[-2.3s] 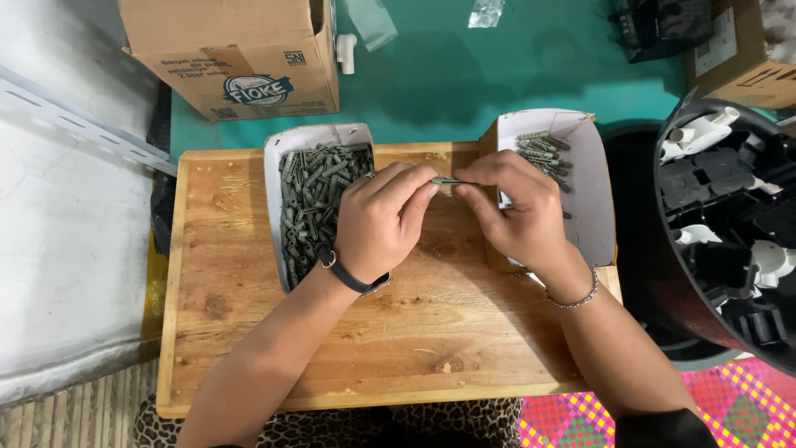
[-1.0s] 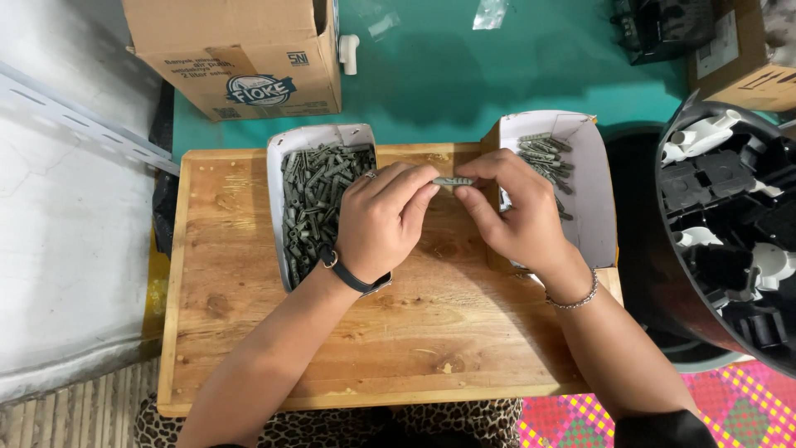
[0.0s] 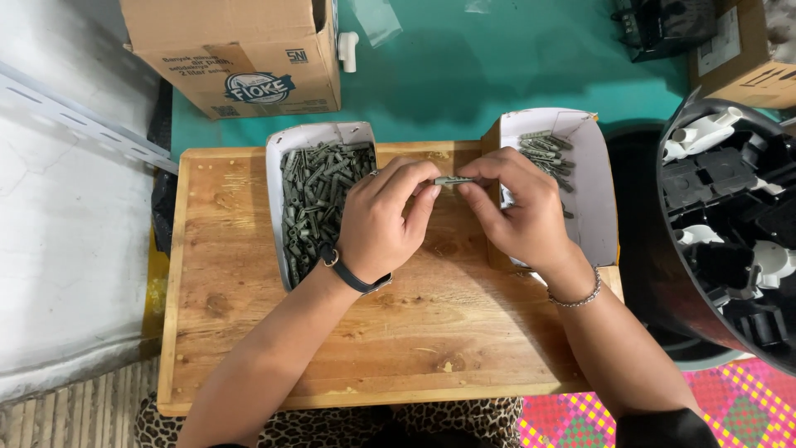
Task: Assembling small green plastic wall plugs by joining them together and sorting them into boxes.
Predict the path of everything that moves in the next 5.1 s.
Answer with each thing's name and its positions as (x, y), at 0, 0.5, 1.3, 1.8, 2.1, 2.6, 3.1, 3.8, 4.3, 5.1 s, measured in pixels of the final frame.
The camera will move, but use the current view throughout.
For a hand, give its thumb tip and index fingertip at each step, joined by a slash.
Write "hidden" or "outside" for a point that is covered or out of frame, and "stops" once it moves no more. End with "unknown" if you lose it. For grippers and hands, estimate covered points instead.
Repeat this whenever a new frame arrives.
right hand: (462, 180)/(462, 172) (461, 182)/(464, 175) (454, 187)/(451, 183) (453, 190)/(454, 190) (453, 187)/(454, 186) (457, 180)/(463, 176) (461, 182)/(460, 173) (463, 184)/(462, 182) (451, 192)/(454, 182) (446, 196)/(448, 184)

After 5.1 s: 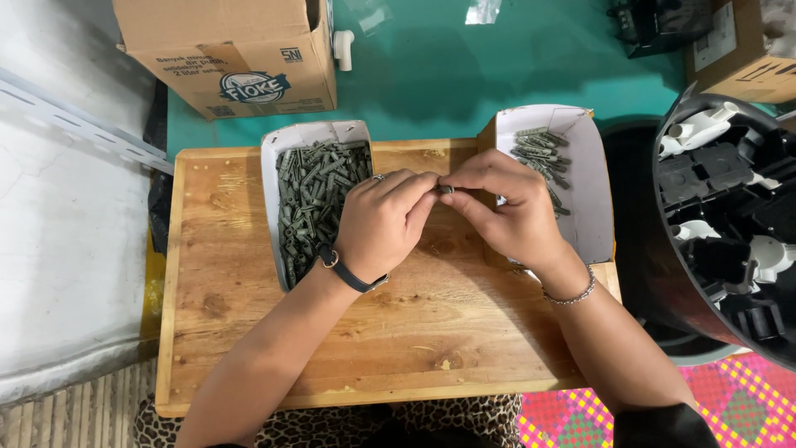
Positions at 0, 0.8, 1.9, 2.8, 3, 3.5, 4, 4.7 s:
small green plastic wall plug: (445, 189) (453, 184) (448, 176) (446, 178) (446, 177) (446, 177) (446, 177) (472, 172)
left hand: (432, 188)/(440, 181) (435, 183)/(444, 173) (428, 176)/(434, 174) (427, 177)/(432, 177) (428, 176)/(433, 177) (428, 177)/(433, 177) (428, 177)/(431, 179) (453, 175)/(458, 174)
right hand: (442, 194)/(443, 182) (448, 186)/(446, 174) (459, 177)/(457, 169) (458, 179)/(454, 173) (461, 177)/(455, 173) (458, 177)/(455, 170) (457, 177)/(456, 169) (488, 172)/(487, 161)

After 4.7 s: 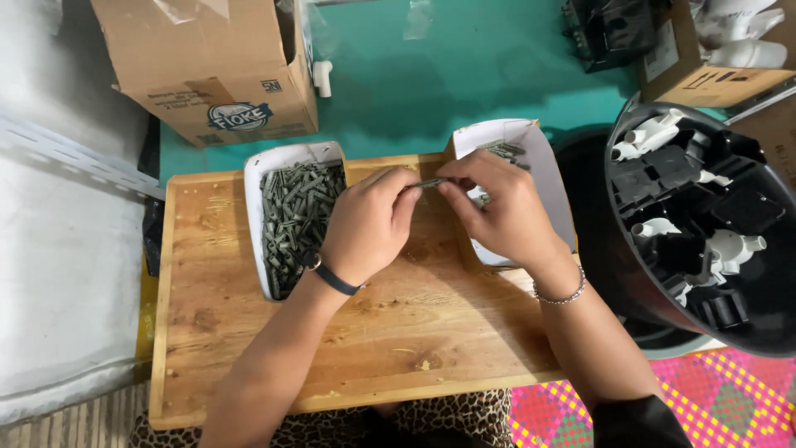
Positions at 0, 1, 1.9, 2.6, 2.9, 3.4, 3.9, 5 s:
small green plastic wall plug: hidden hidden hidden hidden hidden (304, 193) (303, 195) (369, 176)
left hand: (414, 187)/(420, 185) (493, 171)/(493, 179) (335, 175)/(341, 177) (297, 225)/(309, 194) (293, 214)/(308, 187) (294, 201)/(303, 190) (297, 196)/(304, 191) (356, 176)/(370, 170)
right hand: (442, 182)/(440, 172) (520, 187)/(523, 189) (382, 195)/(372, 182) (322, 229)/(309, 201) (316, 214)/(314, 204) (320, 198)/(319, 193) (317, 200)/(315, 194) (376, 178)/(374, 169)

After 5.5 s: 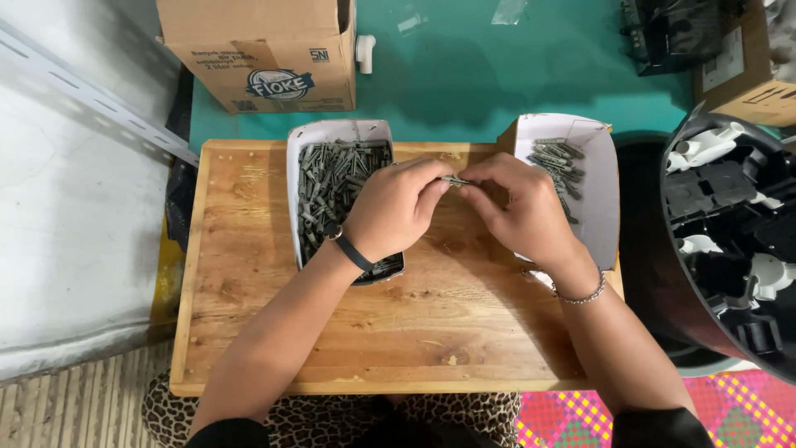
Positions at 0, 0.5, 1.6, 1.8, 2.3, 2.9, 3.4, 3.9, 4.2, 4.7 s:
small green plastic wall plug: (454, 180) (454, 181) (458, 189) (459, 185) (471, 178) (474, 172) (467, 175) stops
left hand: (442, 179)/(455, 172) (438, 184)/(451, 181) (443, 186)/(458, 179) (445, 185)/(457, 178) (450, 189)/(465, 185) (457, 178)/(472, 158) (448, 172)/(449, 184) stops

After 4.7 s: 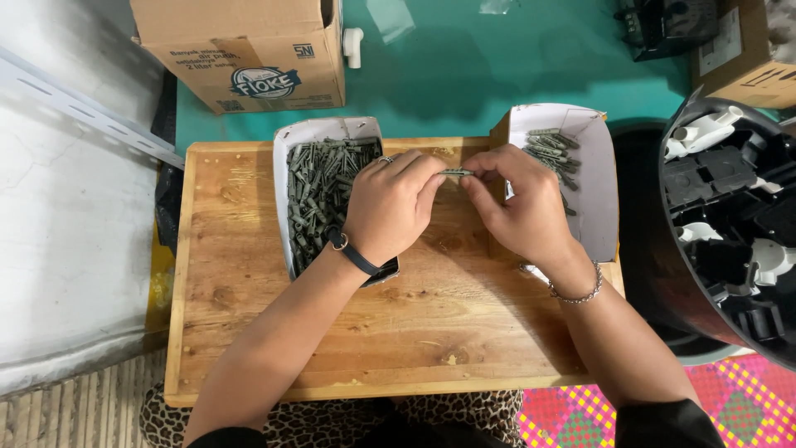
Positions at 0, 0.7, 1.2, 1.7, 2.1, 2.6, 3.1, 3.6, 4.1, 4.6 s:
small green plastic wall plug: (456, 172) (456, 168) (457, 168) (457, 169) (458, 167) (458, 167) (460, 169) (461, 175) (467, 178) (470, 188)
left hand: (442, 172)/(442, 176) (444, 169)/(446, 164) (445, 169)/(448, 164) (445, 170)/(449, 164) (444, 167)/(448, 162) (442, 169)/(446, 164) (444, 175)/(447, 175) (449, 187)/(448, 188) (453, 187)/(450, 190) (452, 191)/(455, 192)
right hand: (467, 177)/(468, 169) (475, 172)/(474, 165) (474, 173)/(476, 164) (475, 173)/(474, 164) (477, 171)/(476, 164) (475, 167)/(474, 160) (471, 170)/(472, 162) (459, 183)/(461, 175) (461, 184)/(463, 178) (466, 192)/(467, 185)

